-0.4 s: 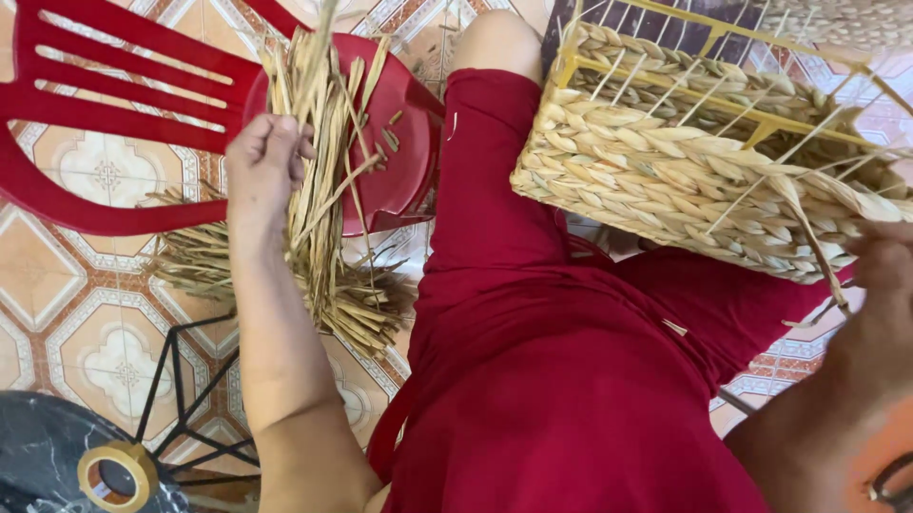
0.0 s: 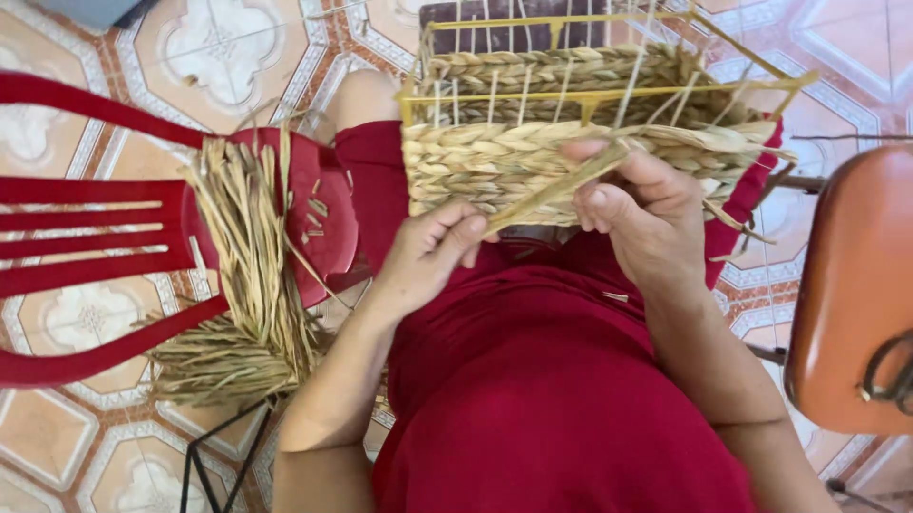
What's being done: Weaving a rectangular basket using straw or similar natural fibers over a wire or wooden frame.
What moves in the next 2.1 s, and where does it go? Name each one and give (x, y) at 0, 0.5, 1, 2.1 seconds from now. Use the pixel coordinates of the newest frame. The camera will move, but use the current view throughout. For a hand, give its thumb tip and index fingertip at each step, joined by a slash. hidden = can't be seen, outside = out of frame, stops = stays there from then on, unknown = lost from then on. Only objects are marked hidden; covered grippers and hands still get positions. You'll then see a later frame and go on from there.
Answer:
long dried straw strand: (556, 188) (816, 242) (830, 201) (764, 160)
woven basket with yellow frame: (578, 135) (623, 127) (620, 113) (602, 118)
left hand: (481, 219)/(488, 237) (621, 165)/(626, 139) (638, 138)/(648, 121) (641, 118)/(642, 105)
right hand: (592, 192)/(585, 142) (897, 209)/(907, 191) (674, 145)/(690, 126) (675, 200)/(689, 189)

